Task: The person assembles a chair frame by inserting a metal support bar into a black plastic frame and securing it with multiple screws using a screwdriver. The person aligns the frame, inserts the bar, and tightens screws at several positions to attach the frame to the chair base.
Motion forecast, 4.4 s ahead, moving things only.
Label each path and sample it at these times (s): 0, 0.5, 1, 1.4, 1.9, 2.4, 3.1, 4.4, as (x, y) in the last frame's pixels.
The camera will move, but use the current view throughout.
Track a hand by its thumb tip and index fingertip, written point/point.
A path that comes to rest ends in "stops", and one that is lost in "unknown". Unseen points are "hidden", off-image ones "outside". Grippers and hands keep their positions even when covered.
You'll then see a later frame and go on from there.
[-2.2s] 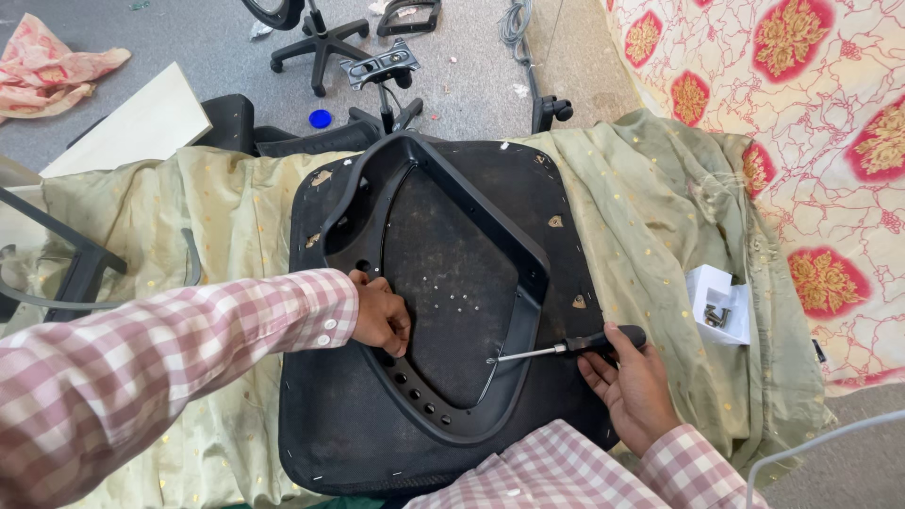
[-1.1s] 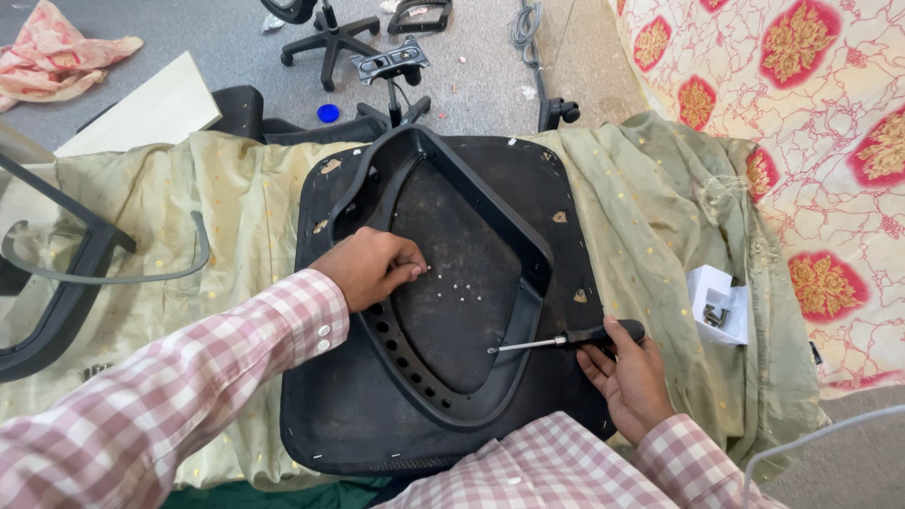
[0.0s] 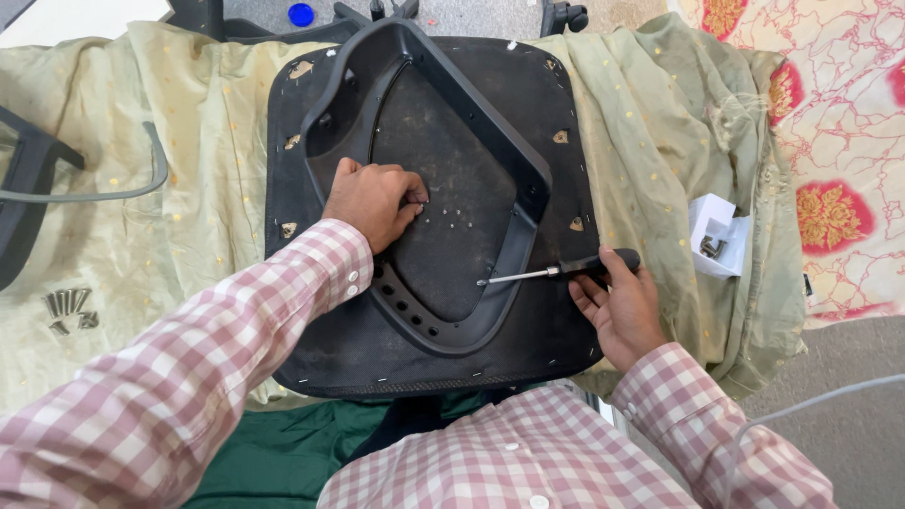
black plastic armrest frame: (387, 290) (344, 253) (322, 306) (397, 311) (384, 317) (404, 317) (396, 319) (392, 322)
black-handled screwdriver: (567, 267) (572, 307) (592, 267) (610, 197) (546, 177) (371, 230) (324, 228) (295, 227)
left hand: (417, 207)/(419, 203) (326, 140)/(310, 146) (246, 197)/(237, 209) (345, 301)/(312, 302) (345, 301)/(281, 268) (386, 310)/(378, 271) (387, 289)/(370, 287) (389, 294)/(368, 287)
right hand: (606, 249)/(606, 257) (532, 260)/(553, 275) (531, 230)/(571, 251) (558, 194)/(579, 210) (533, 152)/(532, 123) (374, 226)/(364, 140) (321, 250)/(284, 172) (283, 228)/(271, 194)

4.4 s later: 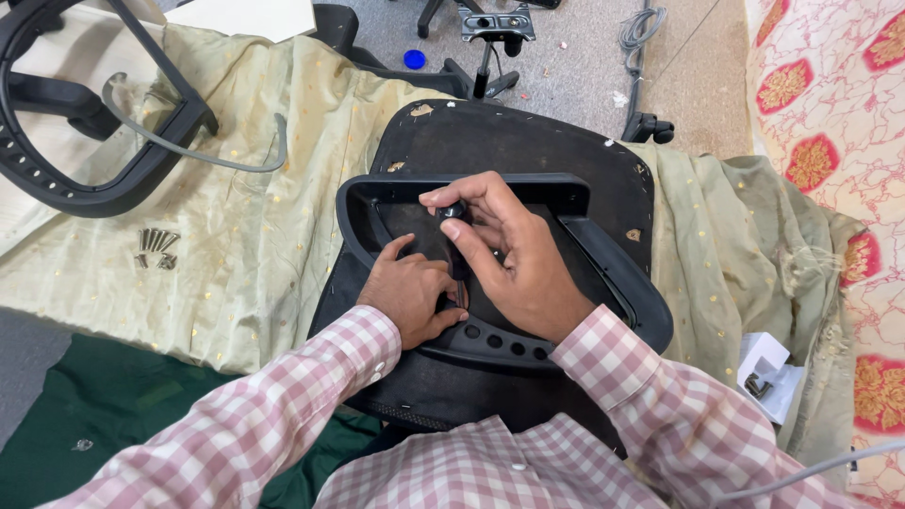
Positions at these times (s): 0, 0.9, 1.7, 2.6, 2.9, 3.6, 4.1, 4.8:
black-handled screwdriver: (454, 233) (454, 239) (456, 255) (465, 247) (464, 246) (464, 255) (504, 293) (495, 311)
left hand: (465, 320)/(445, 309) (473, 360)/(448, 305) (460, 383)/(446, 303) (462, 380)/(443, 304) (460, 381)/(446, 306) (460, 377)/(455, 308) (467, 324)/(464, 315) (463, 320)/(464, 311)
right hand: (447, 231)/(444, 202) (432, 232)/(429, 209) (465, 212)/(432, 218) (446, 241)/(460, 199) (455, 250)/(461, 195) (450, 262)/(470, 192) (479, 313)/(495, 292) (468, 333)/(480, 330)

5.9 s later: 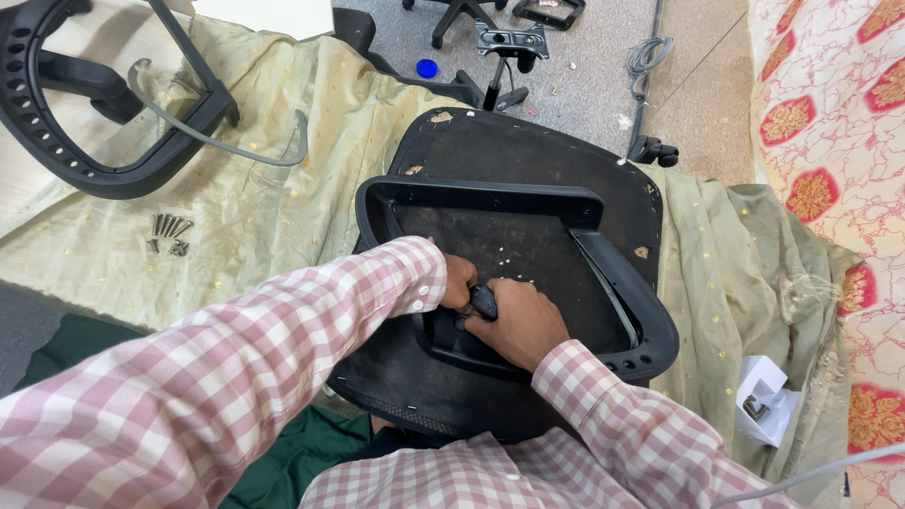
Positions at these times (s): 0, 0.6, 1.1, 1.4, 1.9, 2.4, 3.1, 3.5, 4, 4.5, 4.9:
black plastic armrest frame: (488, 356) (505, 343) (505, 343) (505, 343) (515, 341) (513, 348) (504, 341) (511, 347) (520, 347) (535, 341) (504, 312)
black-handled screwdriver: (485, 304) (555, 328) (573, 379) (610, 388) (599, 357) (446, 178) (518, 260) (758, 375) (687, 392) (756, 358) (697, 325)
left hand: (467, 313)/(468, 289) (497, 304)/(503, 292) (514, 280)/(514, 276) (493, 254)/(488, 249) (427, 209)/(420, 181) (391, 240)/(382, 231) (387, 239)/(374, 223) (387, 245)/(377, 224) (381, 240)/(375, 222) (362, 220)/(332, 168) (477, 360)/(473, 266)
right hand: (466, 325)/(489, 321) (512, 297)/(522, 317) (548, 304)/(545, 314) (597, 319)/(587, 317) (611, 303)/(602, 286) (447, 155)/(468, 106) (541, 252)/(568, 205) (714, 303)/(742, 300) (655, 329)/(674, 335) (711, 285)/(720, 306) (653, 249)/(665, 267)

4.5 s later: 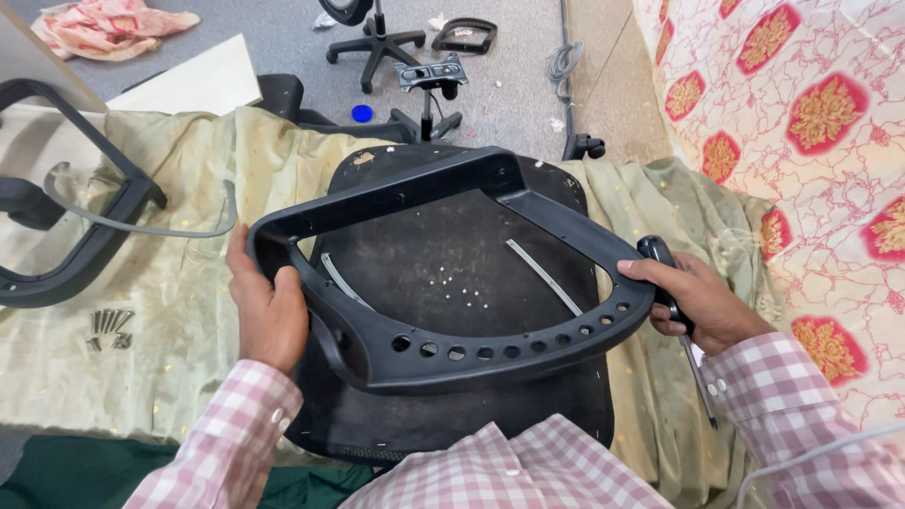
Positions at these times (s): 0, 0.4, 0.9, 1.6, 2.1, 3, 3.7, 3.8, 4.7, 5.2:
black plastic armrest frame: (457, 352) (437, 329) (382, 241) (83, 232) (99, 239) (95, 252) (95, 252) (95, 252) (76, 238) (86, 235)
black-handled screwdriver: (679, 322) (619, 303) (571, 248) (625, 387) (614, 399) (642, 357) (621, 321) stops
curved grey metal bar: (361, 300) (361, 300) (361, 300) (361, 300) (361, 300) (361, 300) (361, 300) (361, 300) (529, 246) (505, 275)
left hand: (294, 268)/(257, 224) (417, 380)/(395, 292) (334, 315)/(330, 263) (32, 166)/(28, 158) (94, 213)/(86, 210) (450, 277)/(434, 224) (473, 180)/(444, 146) (437, 201)/(429, 197) (274, 280)/(236, 216) (227, 304)/(240, 247)
right hand: (630, 263)/(644, 281) (573, 241)/(588, 255) (546, 157)/(526, 185) (589, 323)/(581, 336) (583, 341)/(587, 351) (637, 322)/(650, 285) (531, 196)/(539, 144) (533, 237)/(540, 210) (571, 291)/(582, 278) (531, 317)/(540, 304)

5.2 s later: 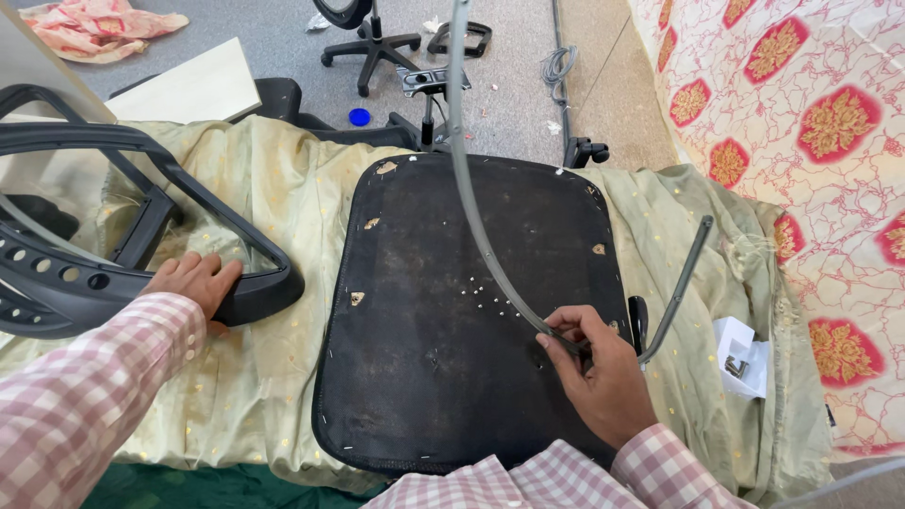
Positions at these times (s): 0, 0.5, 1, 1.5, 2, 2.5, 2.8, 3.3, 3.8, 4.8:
black plastic armrest frame: (71, 274) (50, 194) (405, 203) (461, 226) (444, 217) (431, 208) (440, 207) (443, 211) (447, 205) (438, 218)
black-handled screwdriver: (638, 322) (638, 322) (638, 322) (638, 322) (638, 322) (638, 322) (638, 322) (633, 351) (661, 251) (639, 286)
curved grey metal bar: (516, 301) (570, 260) (702, 253) (753, 226) (527, 216) (473, 196) (474, 202) (480, 200) (481, 194) (474, 201)
left hand: (222, 336)/(234, 276) (248, 326)/(284, 265) (398, 341)/(421, 354) (398, 318)/(436, 329) (379, 272)/(402, 266) (409, 284)/(405, 273) (419, 285)/(409, 270) stops
right hand: (543, 342)/(551, 328) (596, 303)/(601, 297) (715, 316)/(730, 311) (772, 308)/(755, 294) (573, 217)/(561, 216) (564, 273)/(581, 227) (598, 294)/(631, 258) (631, 365)/(642, 368) (648, 284)/(638, 283) (634, 317)/(628, 327)

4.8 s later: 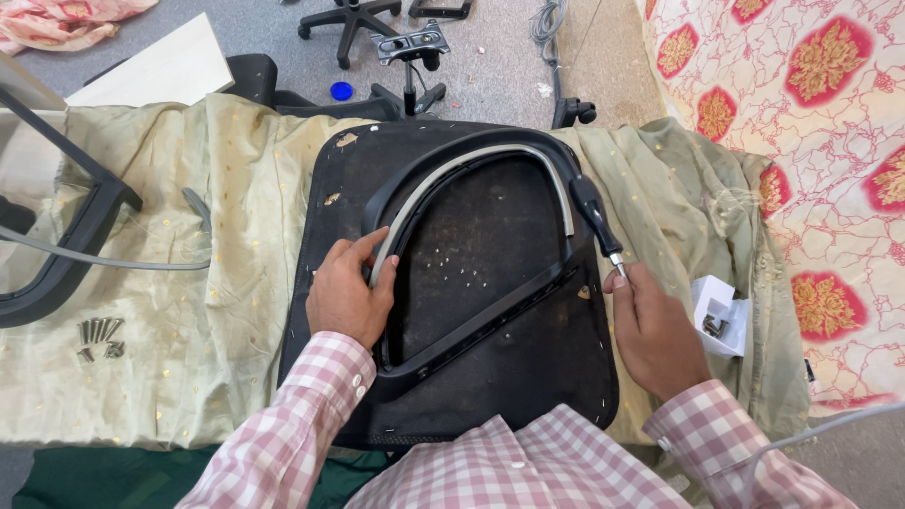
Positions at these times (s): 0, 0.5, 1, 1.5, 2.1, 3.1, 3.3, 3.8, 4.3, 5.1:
black plastic armrest frame: (410, 184) (407, 190) (430, 177) (468, 155) (476, 154) (462, 172) (461, 169) (455, 171) (454, 178) (432, 178)
black-handled screwdriver: (609, 245) (616, 177) (619, 191) (617, 189) (610, 194) (613, 193) (613, 209) (618, 210) (619, 219) (623, 211)
curved grey metal bar: (450, 165) (447, 169) (462, 172) (489, 165) (497, 166) (562, 189) (562, 187) (483, 167) (482, 175) (466, 173)
left hand: (393, 261)/(384, 234) (393, 265)/(383, 244) (429, 272)/(414, 203) (450, 194)/(459, 180) (465, 183)/(467, 177) (538, 175)/(556, 171) (536, 173)/(551, 171) (584, 225)/(546, 157) (571, 228)/(549, 168) (428, 230)/(427, 210)
right hand: (617, 281)/(613, 291) (575, 224)/(611, 230) (564, 206)/(574, 209) (569, 210)/(593, 209) (566, 213)/(580, 214) (574, 214)/(586, 218) (575, 230)/(580, 225) (581, 235)/(597, 238) (575, 237)/(586, 239) (570, 207)/(571, 218)

